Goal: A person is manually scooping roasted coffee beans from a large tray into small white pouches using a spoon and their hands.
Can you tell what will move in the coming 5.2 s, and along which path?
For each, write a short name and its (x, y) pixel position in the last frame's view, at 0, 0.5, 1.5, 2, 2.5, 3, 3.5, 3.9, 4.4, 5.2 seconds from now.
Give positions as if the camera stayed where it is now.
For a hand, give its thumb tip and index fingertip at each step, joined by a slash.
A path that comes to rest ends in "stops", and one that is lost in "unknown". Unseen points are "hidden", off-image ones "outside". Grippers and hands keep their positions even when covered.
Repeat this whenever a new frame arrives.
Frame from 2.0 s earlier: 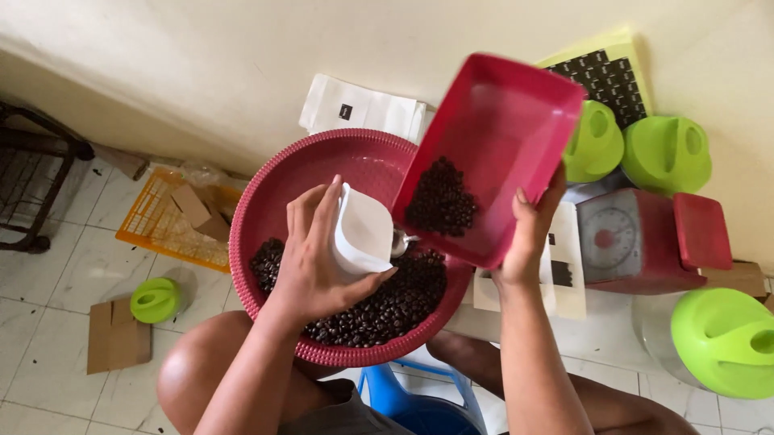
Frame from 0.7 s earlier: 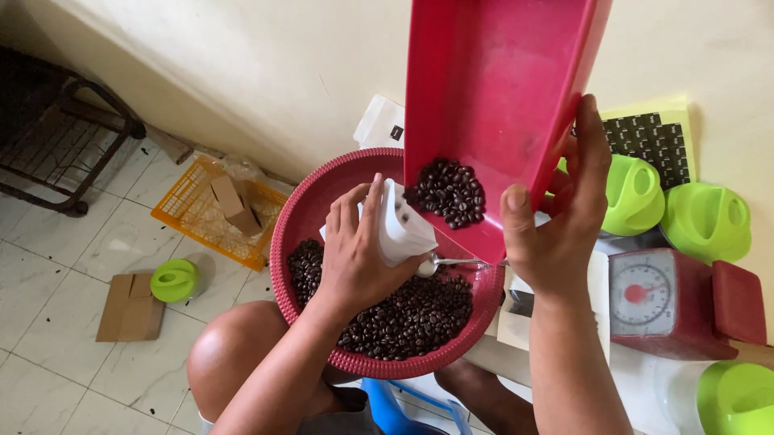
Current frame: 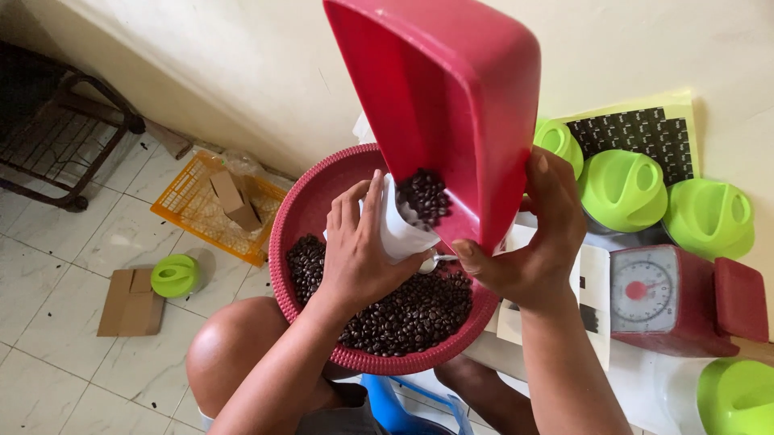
red rectangular plastic tub: (445, 115) (394, 176) (633, 222) (731, 274) (761, 296) (754, 295) (763, 287) stops
white pouch with black label and window: (403, 226) (410, 238) (428, 267) (431, 249) (493, 271) (568, 296) (520, 277) (464, 272) (419, 261) (412, 254)
left hand: (433, 251)/(378, 174) (418, 253)/(377, 179) (454, 301)/(410, 212) (440, 296)/(407, 204) (456, 269)/(489, 225) (535, 281)/(574, 242) (475, 247)/(509, 217) (422, 266)/(468, 219) (391, 278)/(421, 217) (395, 289)/(406, 198)
right hand: (457, 236)/(539, 160) (440, 273)/(528, 248) (670, 301)/(672, 257) outside outside outside outside outside outside (497, 293)/(501, 277)

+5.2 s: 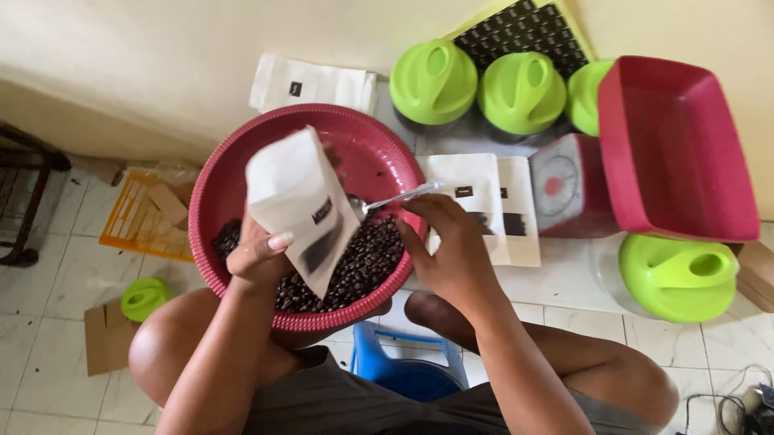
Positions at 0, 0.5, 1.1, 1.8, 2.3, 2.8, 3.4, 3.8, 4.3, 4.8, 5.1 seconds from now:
white pouch with black label and window: (304, 208) (251, 201) (276, 206) (292, 211) (287, 212) (288, 210) (285, 216) (316, 182) (338, 194) (342, 207) (345, 214)
left hand: (288, 244)/(287, 155) (269, 241)/(245, 138) (275, 253)/(277, 152) (296, 248)/(303, 170) (295, 248)/(304, 185) (293, 247)/(301, 171) (239, 226)/(266, 178) (348, 214)/(332, 206) (354, 215)/(348, 216) (347, 205)/(345, 214) (353, 207)/(348, 224)
right hand: (400, 223)/(401, 206) (362, 259)/(362, 232) (373, 202)/(371, 207) (267, 164)/(274, 167) (255, 170)/(255, 169) (259, 177)/(260, 177) (325, 213)/(318, 226) (350, 212)/(347, 206) (344, 230)/(345, 223) (355, 210)/(360, 223) (358, 208)/(357, 220)

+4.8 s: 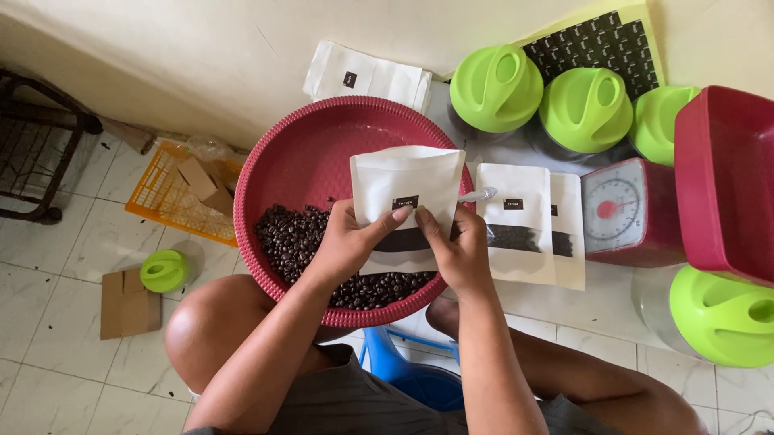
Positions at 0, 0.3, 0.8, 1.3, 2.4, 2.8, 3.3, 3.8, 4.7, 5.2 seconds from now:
white pouch with black label and window: (406, 208) (411, 216) (413, 243) (413, 249) (406, 251) (402, 248) (422, 246) (422, 252) (422, 241) (423, 254)
left hand: (417, 207)/(411, 215) (425, 210)/(415, 227) (410, 207)/(407, 214) (419, 226)/(414, 225) (414, 228)/(406, 230) (416, 226)/(407, 229) (408, 221)/(400, 220) (408, 225)/(399, 225) (395, 220)/(389, 222) (403, 241)/(395, 229)
right hand: (417, 212)/(418, 225) (423, 211)/(418, 222) (420, 213)/(421, 227) (414, 216)/(414, 225) (423, 219)/(426, 228) (434, 217)/(432, 221) (463, 214)/(463, 214) (435, 222)/(439, 234) (473, 215)/(466, 227) (433, 228)/(435, 237)

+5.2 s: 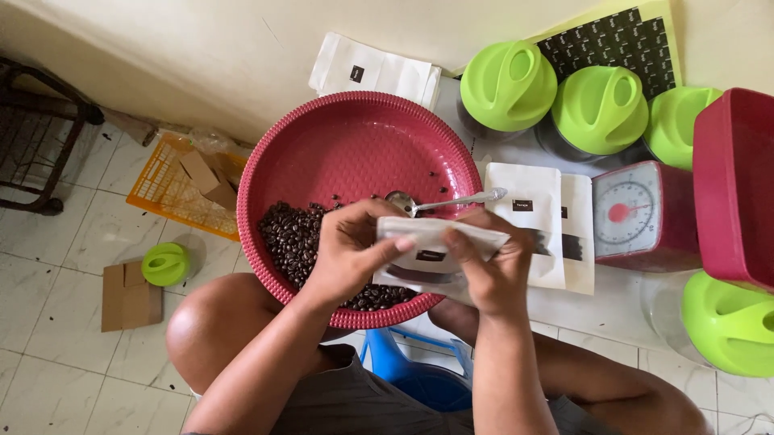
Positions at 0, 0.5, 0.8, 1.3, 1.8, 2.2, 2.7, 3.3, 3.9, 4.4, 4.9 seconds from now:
white pouch with black label and window: (433, 256) (393, 242) (375, 228) (368, 177) (422, 219) (471, 239) (510, 200) (535, 183) (463, 197) (524, 198) (559, 230)
left hand: (412, 243)/(404, 230) (382, 217)/(385, 221) (348, 200)/(358, 203) (352, 181)/(333, 140) (460, 267)/(440, 253) (509, 279)/(487, 258) (542, 206)/(526, 216) (560, 211)/(539, 201) (493, 257)/(472, 237) (502, 252)/(463, 200) (531, 285)/(543, 238)
right hand: (444, 230)/(445, 239) (434, 211)/(415, 221) (410, 185)/(396, 198) (381, 221)/(385, 214) (431, 289)/(428, 265) (501, 245)/(493, 265) (543, 247)/(544, 232) (544, 227)/(542, 211) (478, 263)/(484, 253) (565, 260)/(566, 248) (587, 293)/(606, 284)

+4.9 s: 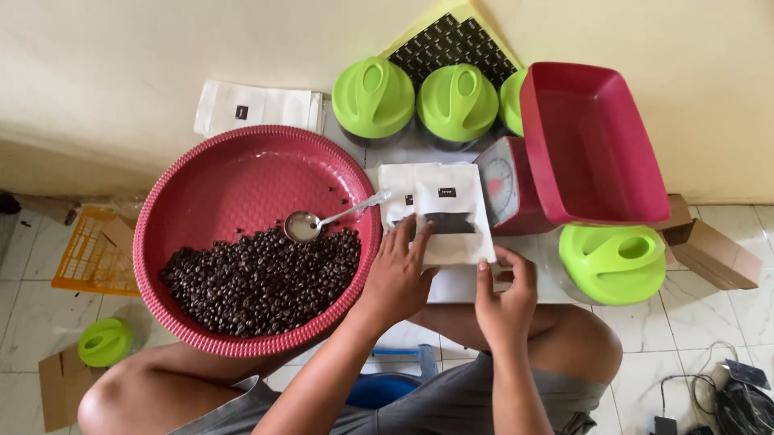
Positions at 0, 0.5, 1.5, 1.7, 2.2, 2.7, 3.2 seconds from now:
left hand: (434, 269)/(432, 223) (436, 273)/(420, 213) (362, 288)/(349, 246) (277, 269)/(258, 236) (266, 258)/(258, 240) (253, 240)/(254, 235) (219, 148)/(218, 140)
right hand: (483, 264)/(497, 251) (438, 239)/(439, 214) (393, 252)/(391, 228) (346, 262)/(342, 240) (283, 232)/(274, 212) (293, 246)/(285, 241) (272, 157)/(272, 140)

